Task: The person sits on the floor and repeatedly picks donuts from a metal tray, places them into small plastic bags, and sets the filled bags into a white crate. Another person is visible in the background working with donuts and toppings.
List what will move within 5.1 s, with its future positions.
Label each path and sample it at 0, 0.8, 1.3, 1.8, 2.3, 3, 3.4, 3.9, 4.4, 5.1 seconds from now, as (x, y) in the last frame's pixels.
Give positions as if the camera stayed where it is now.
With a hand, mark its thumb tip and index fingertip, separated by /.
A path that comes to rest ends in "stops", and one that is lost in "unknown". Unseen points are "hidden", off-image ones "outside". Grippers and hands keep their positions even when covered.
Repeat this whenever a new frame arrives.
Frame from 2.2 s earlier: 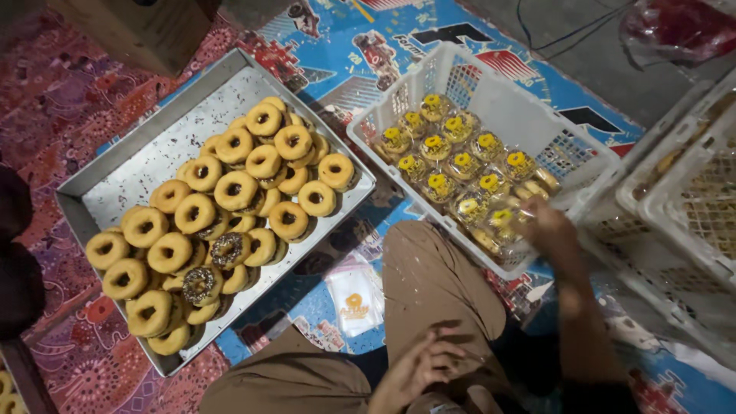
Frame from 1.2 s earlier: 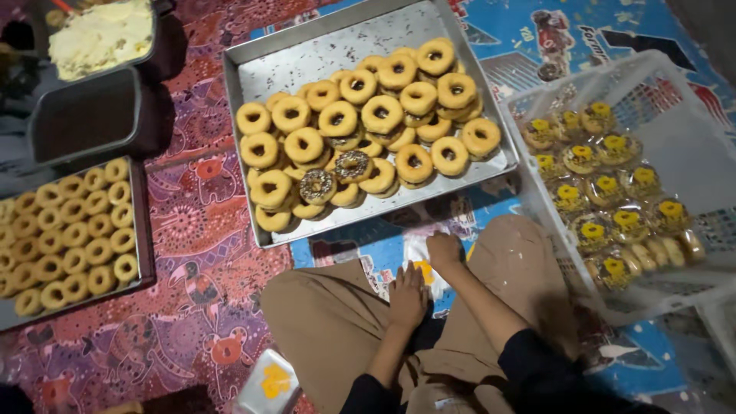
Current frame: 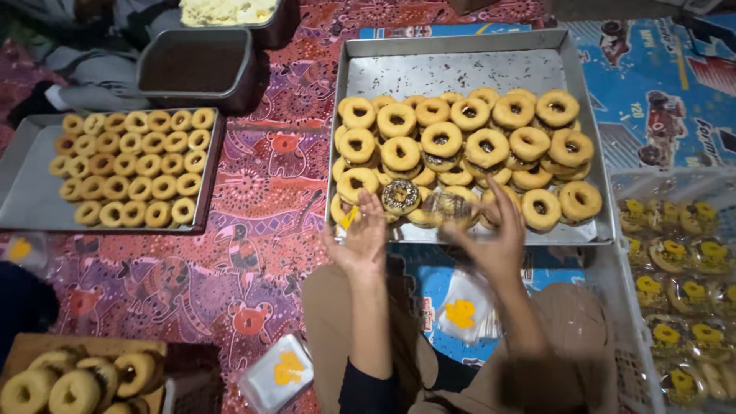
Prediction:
chocolate sprinkle donut: (451, 207) (457, 342) (424, 335) (389, 328) (361, 307) (405, 267) (405, 267) hidden hidden hidden
clear bag with yellow logo: (351, 221) (459, 339) (492, 325) (389, 318) (361, 310) (404, 266) (404, 266) hidden hidden hidden
chocolate sprinkle donut: (400, 197) (400, 197) (400, 197) (400, 197) (400, 197) (400, 197) (400, 197) (381, 273) (393, 282) (475, 342)
clear bag with yellow logo: (463, 308) (463, 308) (463, 308) (463, 308) (463, 308) (492, 279) (307, 258) (332, 251) (386, 284) (484, 340)
left hand: (325, 222)/(349, 204) (430, 275)/(438, 255) (477, 332)/(478, 317) (364, 263)/(367, 254) (346, 309)/(341, 315) (495, 322)/(508, 301) (280, 250)/(293, 244) (308, 244)/(315, 230) (368, 272)/(369, 256) (484, 341)/(489, 326)
right hand: (444, 228)/(489, 177) (462, 304)/(455, 251) (481, 344)/(481, 325) (456, 316)/(444, 283) (406, 320)/(401, 318) (490, 314)/(484, 289) (383, 226)/(414, 191) (380, 296)/(431, 230) (402, 308)/(407, 264) (500, 357)/(493, 343)

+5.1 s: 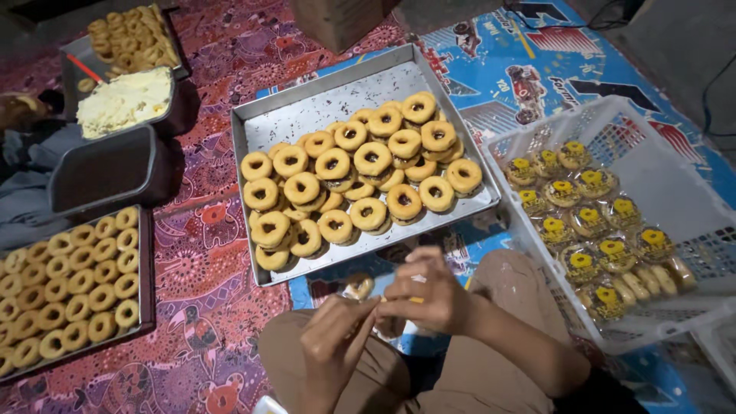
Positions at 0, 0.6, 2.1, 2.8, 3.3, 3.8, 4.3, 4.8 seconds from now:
chocolate sprinkle donut: (386, 321) (334, 332) (344, 289) stops
clear bag with yellow logo: (386, 315) (333, 325) (344, 289) stops
chocolate sprinkle donut: (270, 229) (270, 229) (270, 229) (293, 241) (315, 252) (338, 269) (348, 284) (327, 287)
clear bag with yellow logo: hidden hidden (414, 308) (238, 303) (263, 265) (288, 277) (300, 280) (320, 290)
left hand: (377, 314)/(372, 299) (304, 297)/(304, 292) (395, 293)/(373, 283) (216, 307)/(222, 300) (245, 277)/(255, 263) (268, 279)/(279, 251) (281, 278)/(286, 243) (321, 283)/(321, 239)
right hand: (390, 322)/(381, 312) (354, 324)/(343, 290) (418, 299)/(420, 302) (269, 253)/(239, 238) (324, 255)/(331, 210) (355, 286)/(372, 242) (366, 303)/(376, 280) (376, 290)/(385, 260)

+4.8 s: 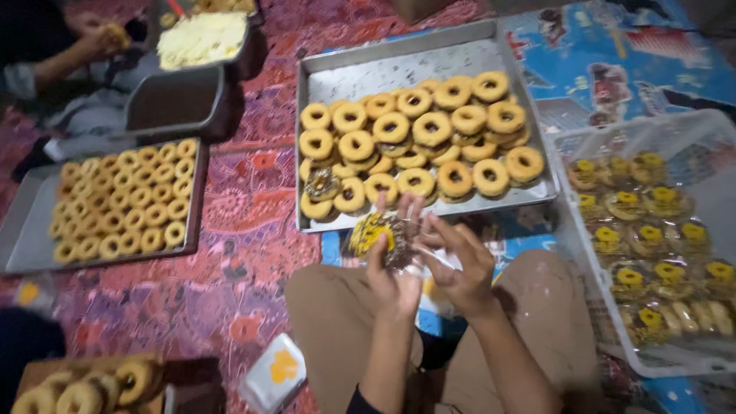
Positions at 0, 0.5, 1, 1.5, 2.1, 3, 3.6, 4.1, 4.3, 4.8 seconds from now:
chocolate sprinkle donut: (377, 238) (445, 315) (425, 268) (364, 303) (359, 314) (378, 284) (381, 247) stops
clear bag with yellow logo: (374, 237) (446, 309) (427, 266) (363, 299) (358, 306) (378, 286) (381, 247) stops
chocolate sprinkle donut: (322, 184) (322, 184) (322, 184) (322, 184) (322, 184) (322, 184) (322, 184) (322, 184) (322, 184) (336, 221)
clear bag with yellow logo: hidden hidden hidden hidden hidden (438, 280) (448, 258) (251, 244) (211, 244) (284, 220)
left hand: (375, 231)/(378, 192) (438, 260)/(439, 263) (425, 280)/(422, 264) (337, 250)/(343, 247) (334, 267)/(336, 271) (360, 275)/(355, 284) (442, 257)/(437, 247) (263, 242)/(249, 234) (189, 246)/(198, 238) (273, 227)/(283, 212)
right hand: (425, 251)/(443, 222) (459, 281)/(452, 238) (433, 292)/(432, 282) (451, 279)/(440, 267) (370, 282)/(363, 276) (477, 280)/(480, 272) (448, 277)/(447, 275) (348, 254)/(348, 225) (324, 206)/(344, 177) (341, 234)/(353, 211)

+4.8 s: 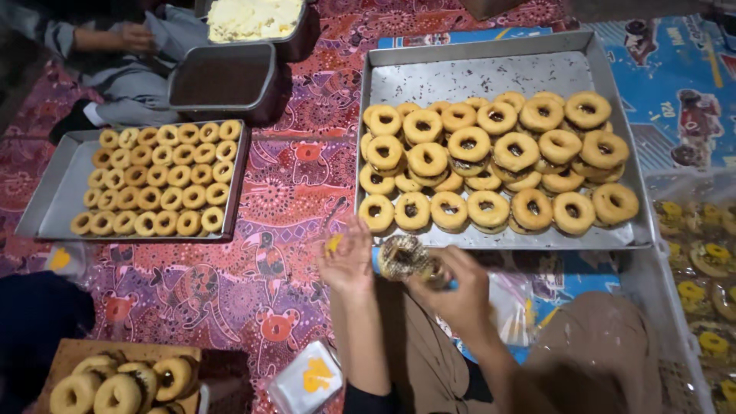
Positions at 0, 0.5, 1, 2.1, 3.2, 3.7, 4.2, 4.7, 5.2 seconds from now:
chocolate sprinkle donut: (419, 268) (419, 268) (419, 268) (419, 268) (422, 269) (436, 278) outside outside outside
clear bag with yellow logo: (419, 268) (419, 268) (419, 268) (419, 268) (422, 269) (436, 278) outside outside outside
chocolate sprinkle donut: (404, 258) (411, 275) (502, 324) (396, 345) hidden outside stops
clear bag with yellow logo: (338, 244) (415, 281) (515, 341) (401, 347) hidden outside stops
bagged donut with yellow label: hidden hidden hidden hidden hidden hidden (436, 281) (423, 271) (492, 319)
left hand: (320, 246)/(332, 231) (393, 271)/(380, 251) (478, 354)/(480, 343) (369, 332)/(364, 335) (438, 291)/(418, 269) (453, 294)/(439, 267) (459, 306)/(445, 274) (437, 284)/(416, 267) (479, 312)/(479, 300)
right hand: (408, 272)/(424, 249) (423, 301)/(425, 285) (500, 351)/(496, 331) (416, 351)/(416, 339) unknown

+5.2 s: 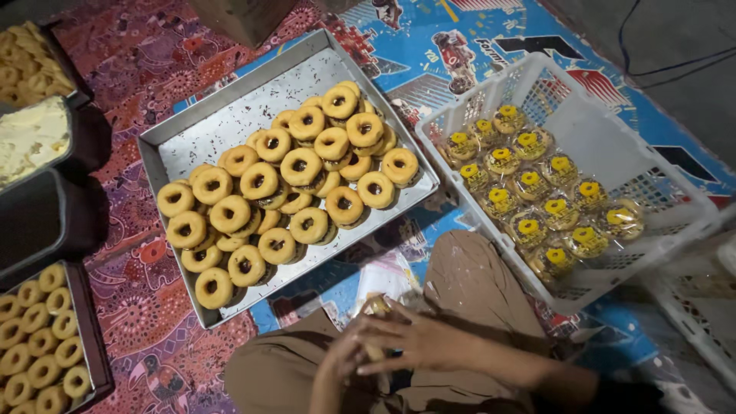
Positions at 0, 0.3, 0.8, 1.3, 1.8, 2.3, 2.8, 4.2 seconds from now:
bagged donut with yellow label: (375, 322) (414, 333) (485, 137) (492, 127) (495, 130) hidden hidden hidden
clear bag with yellow logo: hidden hidden hidden hidden hidden (373, 301) (385, 310) (374, 294)
left hand: (371, 317)/(373, 303) (377, 300)/(425, 308) (361, 294)/(404, 282) (335, 300)/(362, 292) (337, 306)/(359, 300) (387, 319)/(358, 299) (372, 305)/(347, 299) (335, 313)/(331, 291)
right hand: (403, 350)/(371, 358) (424, 350)/(398, 310) (456, 155)/(484, 129) (493, 135)/(507, 100) (486, 142)/(500, 119) (383, 295)/(384, 284) (375, 294)/(376, 294) (391, 318)/(374, 297)

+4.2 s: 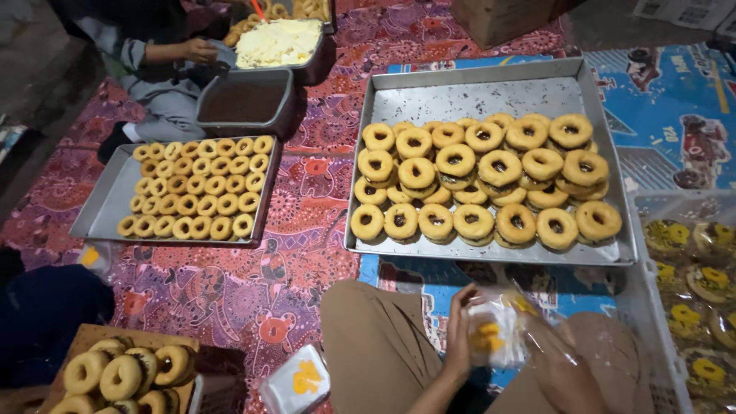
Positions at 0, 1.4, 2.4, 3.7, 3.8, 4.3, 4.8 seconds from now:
chocolate sprinkle donut: (416, 173) (402, 261) (433, 335) (444, 285) (437, 287) stops
clear bag with yellow logo: (515, 313) (396, 259) (436, 342) (444, 285) (437, 287) stops
clear bag with yellow logo: hidden hidden (497, 341) (482, 326) (488, 312) (374, 264) (366, 227)
left hand: (468, 305)/(469, 285) (391, 257)/(391, 227) (426, 346)/(425, 330) (471, 303)/(469, 290) (487, 309)/(484, 303) (359, 249)/(365, 243) (342, 229)/(361, 220)
right hand: (518, 344)/(510, 316) (426, 299)/(445, 256) (508, 305)/(509, 297) (491, 331)/(491, 329) (490, 334)/(487, 330) (426, 260)/(411, 245) (447, 194)/(468, 160)

